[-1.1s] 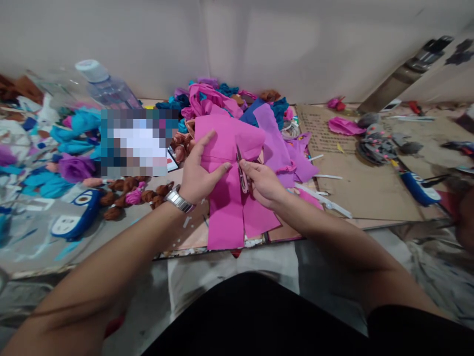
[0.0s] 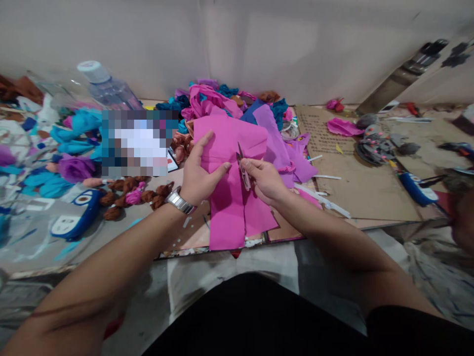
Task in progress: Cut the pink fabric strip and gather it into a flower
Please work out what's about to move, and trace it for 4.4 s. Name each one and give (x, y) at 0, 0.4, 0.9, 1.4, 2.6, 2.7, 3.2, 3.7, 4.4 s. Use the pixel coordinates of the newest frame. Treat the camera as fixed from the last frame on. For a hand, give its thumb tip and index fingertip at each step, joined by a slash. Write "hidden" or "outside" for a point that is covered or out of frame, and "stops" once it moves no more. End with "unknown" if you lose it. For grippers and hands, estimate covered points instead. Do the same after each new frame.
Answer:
left hand: (232, 167)/(214, 133) (232, 168)/(214, 134) (235, 170)/(216, 135) (234, 170)/(213, 132) (229, 168)/(207, 129) (231, 170)/(210, 130) (235, 174)/(216, 133) (236, 173)/(217, 134) (239, 177)/(219, 135)

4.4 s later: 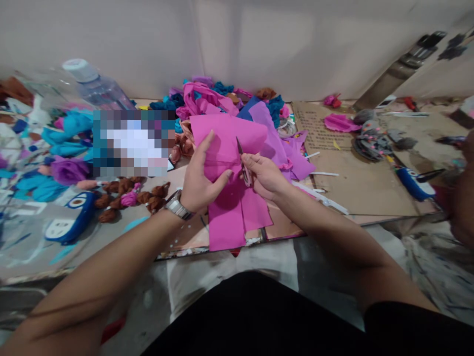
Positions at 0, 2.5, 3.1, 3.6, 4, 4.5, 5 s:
wide pink fabric strip: (225, 160) (220, 167) (217, 151) (217, 147) (217, 148) (221, 152) (223, 152)
left hand: (235, 176)/(214, 133) (217, 152)/(212, 142) (225, 166)/(201, 121) (231, 169)/(209, 125) (230, 168)/(209, 125) (234, 173)/(217, 130) (236, 176)/(220, 133)

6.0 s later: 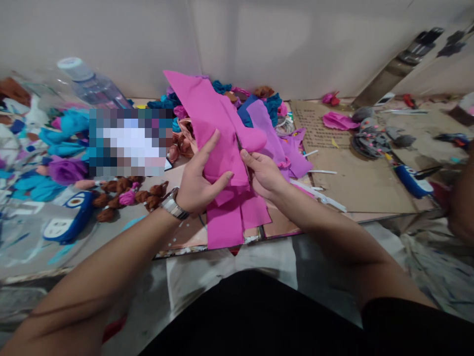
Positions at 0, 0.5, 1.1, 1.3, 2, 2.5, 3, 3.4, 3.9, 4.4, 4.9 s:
wide pink fabric strip: (222, 151) (219, 153) (213, 166) (213, 167) (216, 154) (217, 153) (218, 151) (222, 151) stops
left hand: (236, 180)/(220, 133) (233, 176)/(211, 127) (208, 151)/(201, 120) (210, 148)/(207, 126) (219, 165)/(206, 122) (222, 171)/(206, 120) (223, 178)/(209, 121) (228, 183)/(213, 125) stops

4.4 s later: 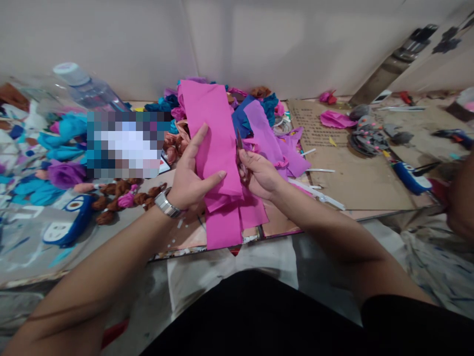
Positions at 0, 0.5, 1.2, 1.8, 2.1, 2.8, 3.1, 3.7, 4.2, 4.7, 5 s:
small metal thread snips: (241, 157) (241, 156) (242, 156) (246, 152) (246, 152) (248, 151) (248, 151) (248, 149) (238, 158) stops
wide pink fabric strip: (219, 151) (220, 152) (222, 151) (227, 157) (227, 156) (228, 158) (228, 158) (229, 156) (218, 168) (222, 170) (224, 170)
left hand: (225, 183)/(208, 127) (228, 183)/(210, 128) (230, 184)/(211, 129) (233, 188)/(217, 133) (233, 187)/(218, 134) (236, 190)/(220, 136) (236, 189)/(220, 135) (236, 191)/(219, 135) (215, 164)/(198, 118) (225, 171)/(214, 131) (226, 173)/(215, 132)
right hand: (234, 148)/(240, 158) (233, 149)/(240, 159) (234, 148)/(241, 159) (237, 142)/(247, 156) (237, 141)/(246, 155) (240, 141)/(245, 153) (241, 142)/(245, 153) (242, 144)/(244, 151) (229, 157)/(234, 162) (234, 155)/(232, 157) (234, 154)/(233, 156)

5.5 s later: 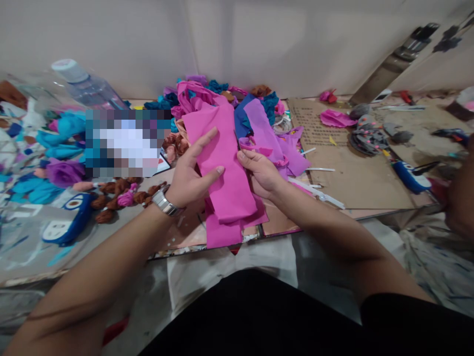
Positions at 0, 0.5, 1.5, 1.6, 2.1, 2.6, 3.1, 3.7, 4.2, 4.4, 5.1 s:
small metal thread snips: (241, 154) (242, 150) (239, 152) (239, 151) (243, 152) (245, 152) (246, 150) (248, 149) stops
left hand: (228, 173)/(217, 131) (228, 174)/(218, 131) (225, 171)/(211, 126) (225, 171)/(212, 126) (228, 176)/(218, 132) (231, 178)/(224, 135) (231, 179)/(225, 137) (233, 182)/(228, 139) (232, 179)/(229, 140) (234, 181)/(231, 142) (235, 182)/(233, 145)
right hand: (235, 152)/(233, 154) (235, 149)/(234, 153) (233, 152)/(234, 155) (234, 152)/(234, 154) (237, 148)/(238, 153) (238, 149)/(237, 152) (238, 147)/(237, 149) (238, 147)/(236, 143) (239, 146)/(237, 138) (238, 145)/(236, 137) (240, 141)/(238, 143)

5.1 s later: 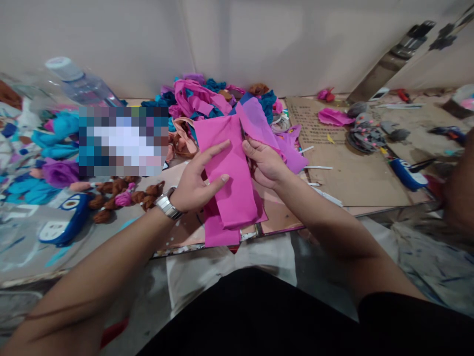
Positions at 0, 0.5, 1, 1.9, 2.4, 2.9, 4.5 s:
small metal thread snips: (247, 144) (248, 143) (249, 142) (249, 137) (297, 36) (243, 132) (275, 181)
wide pink fabric strip: (230, 172) (231, 173) (232, 175) (211, 151) (240, 17) (203, 103) (203, 103)
pink fabric strip offcut: hidden hidden hidden (293, 163) (293, 163) (243, 179) (166, 202)
left hand: (233, 180)/(231, 143) (234, 183)/(233, 144) (234, 184)/(235, 148) (188, 138)/(187, 115) (174, 127)/(205, 131) (226, 175)/(224, 174) unknown
right hand: (237, 139)/(236, 141) (240, 138)/(239, 139) (242, 138)/(239, 140) (223, 149)/(229, 146) (280, 29)/(267, 22) (241, 139)/(241, 136) (263, 202)/(277, 198)

